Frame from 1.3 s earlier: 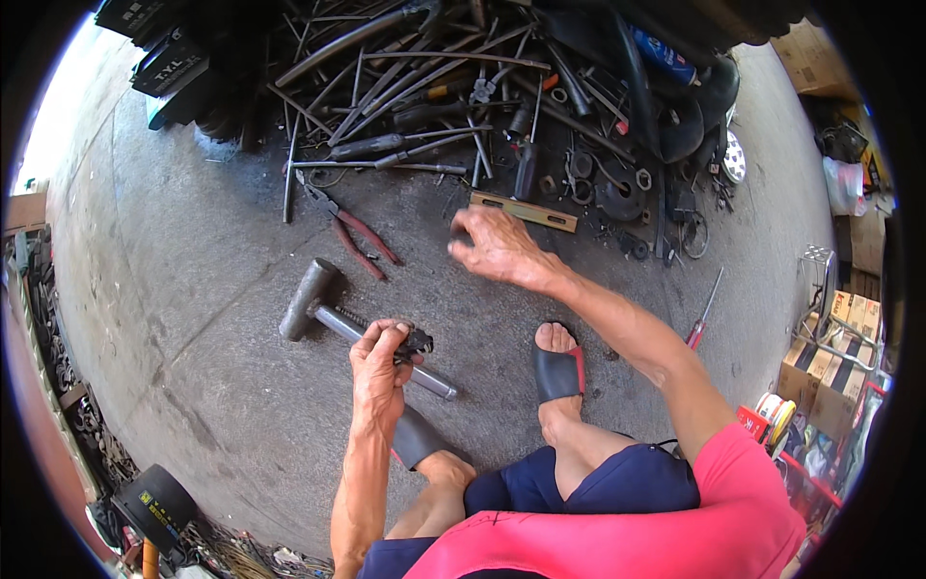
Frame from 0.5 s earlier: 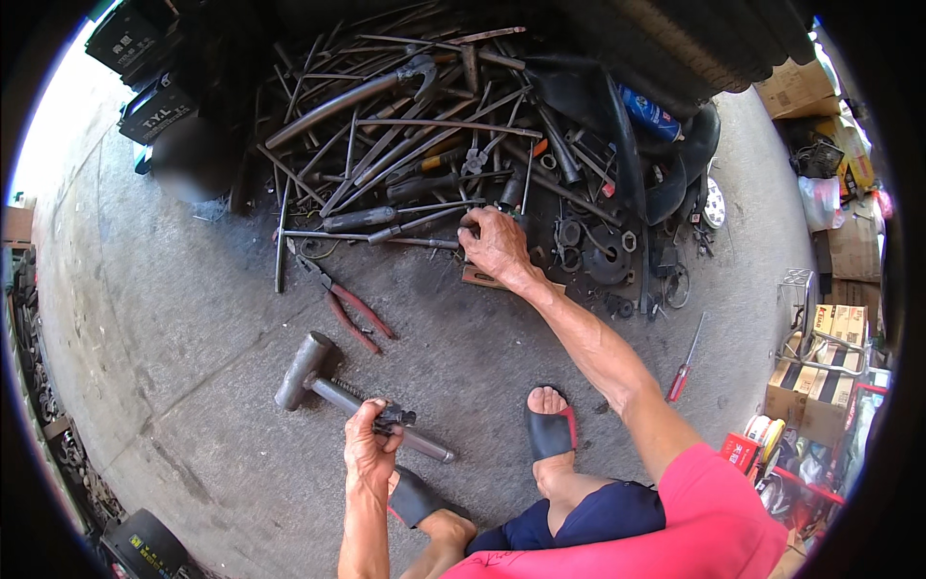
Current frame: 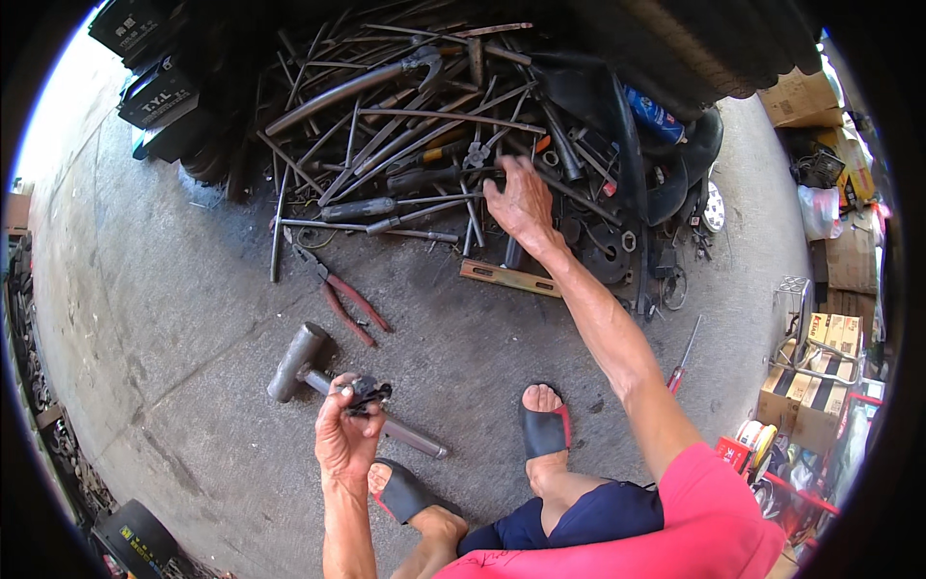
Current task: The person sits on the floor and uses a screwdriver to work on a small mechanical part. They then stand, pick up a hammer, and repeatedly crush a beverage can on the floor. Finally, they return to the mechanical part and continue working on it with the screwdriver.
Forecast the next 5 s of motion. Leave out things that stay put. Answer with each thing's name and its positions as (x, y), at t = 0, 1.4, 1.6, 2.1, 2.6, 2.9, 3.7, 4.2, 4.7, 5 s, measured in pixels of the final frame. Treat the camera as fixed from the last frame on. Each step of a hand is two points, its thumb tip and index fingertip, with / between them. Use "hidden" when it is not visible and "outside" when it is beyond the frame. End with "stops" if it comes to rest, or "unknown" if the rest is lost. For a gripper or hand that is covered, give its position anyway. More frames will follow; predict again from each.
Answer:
black lever bracket with switch: (365, 394) (353, 410) (351, 412) (345, 445) (312, 460) (308, 465) (371, 429) (387, 412) (335, 436) (311, 447)
red-handled screwdriver: (684, 358) (684, 358) (684, 358) (684, 358) (684, 358) (684, 358) (684, 358) (686, 333) (467, 397) (452, 433)
steel T-handle socket wrench: hidden (476, 140) (504, 207) (490, 282) (496, 284) (491, 287) (479, 244) stops
left hand: (344, 394)/(347, 379) (332, 417)/(346, 378) (327, 432)/(341, 375) (323, 478)/(338, 401) (278, 474)/(300, 405) (271, 475)/(295, 407) (351, 432)/(361, 383) (333, 384)/(381, 370) (282, 404)/(322, 396) (259, 419)/(293, 411)
right hand: (489, 180)/(497, 161) (470, 132)/(417, 173) (548, 65)/(518, 120) (465, 223)/(456, 262) (483, 224)/(477, 248) (479, 230)/(477, 247) (615, 315)/(631, 301) (680, 330)/(676, 338) (540, 417)/(531, 375) (526, 460)/(515, 422)

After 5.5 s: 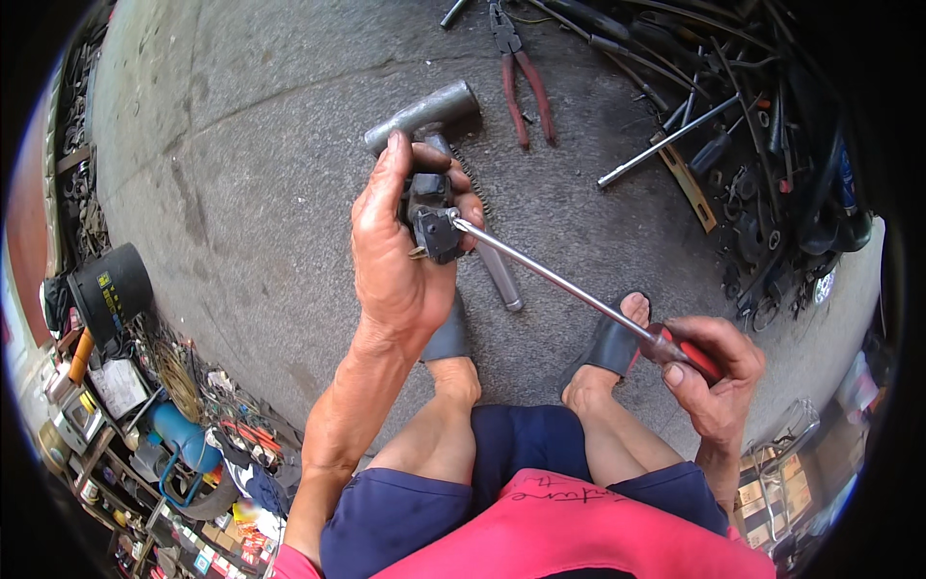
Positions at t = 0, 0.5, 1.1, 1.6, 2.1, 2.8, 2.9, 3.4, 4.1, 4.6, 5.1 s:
black lever bracket with switch: (433, 219) (448, 231) (445, 229) (457, 236) (465, 243) (469, 239) (473, 237) (456, 242) (496, 258) (492, 253) (477, 255)
red-handled screwdriver: (600, 305) (601, 303) (597, 299) (609, 302) (599, 309) (582, 320) (582, 320) (632, 270) (653, 259) (645, 252) (661, 272)
left hand: (380, 144)/(435, 162) (392, 151)/(440, 172) (407, 148)/(446, 173) (441, 152)/(461, 180) (461, 158)/(474, 195) (463, 159)/(470, 195) (470, 165)/(474, 198) (422, 167)/(460, 206) (399, 158)/(525, 196) (414, 163)/(514, 189) (468, 222)/(491, 203)
right hand: (670, 371)/(675, 326) (691, 352)/(673, 331) (689, 350)/(678, 327) (681, 355)/(684, 321) (663, 361)/(661, 343) (625, 381)/(642, 367) (627, 378)/(648, 354) (779, 265)/(736, 261) (748, 227)/(745, 249) (744, 226)/(735, 245) (754, 309)/(778, 234)

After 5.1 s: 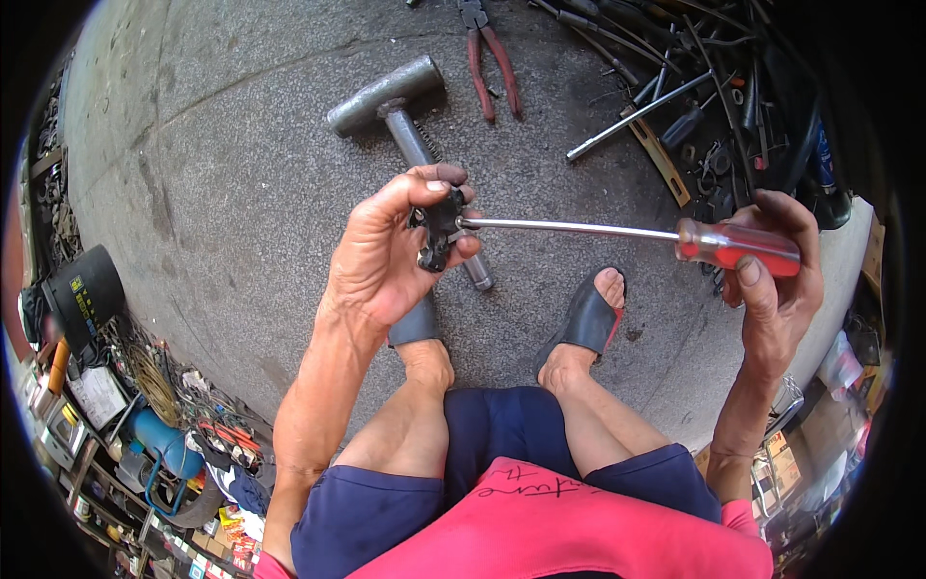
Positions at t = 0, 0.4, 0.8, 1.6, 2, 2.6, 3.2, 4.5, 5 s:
black lever bracket with switch: (440, 227) (423, 219) (383, 204) (368, 194) (372, 179) (411, 185) (442, 166) (478, 226) (82, 198)
red-handled screwdriver: (637, 232) (636, 269) (559, 276) (561, 262) (617, 203) (591, 237) (641, 249) (677, 222) (671, 219)
left hand: (430, 191)/(454, 173) (405, 175)/(438, 169) (384, 205)/(392, 169) (320, 168)/(372, 124) (334, 162)/(355, 120) (372, 181)/(405, 112) (444, 183)/(424, 124) (471, 189)/(478, 193) (88, 271)/(102, 251)
right hand: (739, 270)/(758, 197) (710, 320)/(753, 264) (629, 338)/(649, 294) (637, 317)/(654, 282) (680, 260)/(662, 264) (623, 281)/(639, 261) (660, 284)/(680, 253) (691, 228)/(703, 227) (688, 220)/(705, 226)

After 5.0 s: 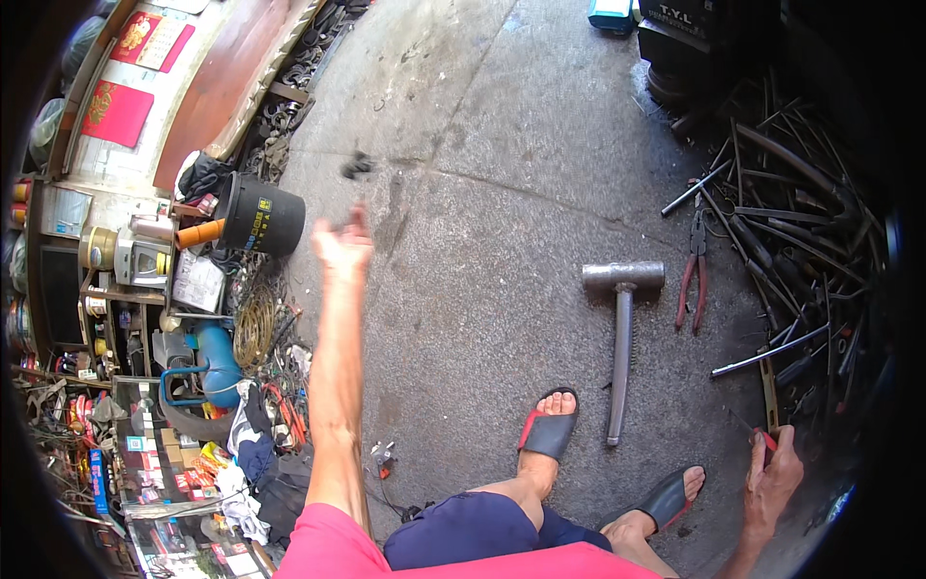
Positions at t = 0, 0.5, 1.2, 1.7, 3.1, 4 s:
red-handled screwdriver: (754, 431) (757, 434) (771, 427) (774, 436) (758, 442) (759, 433)
small coil spring: hidden hidden hidden hidden (615, 340) (742, 340)
left hand: (324, 218)/(342, 216) (593, 351)/(598, 359) (632, 330)/(628, 331) (669, 306)/(672, 292) (612, 348)/(621, 327) (716, 366)/(733, 345)
right hand: (764, 434)/(773, 441) (758, 429)/(769, 435) (787, 417)/(789, 431) (779, 433)/(784, 446) (752, 444)/(763, 457) (752, 435)/(763, 449)

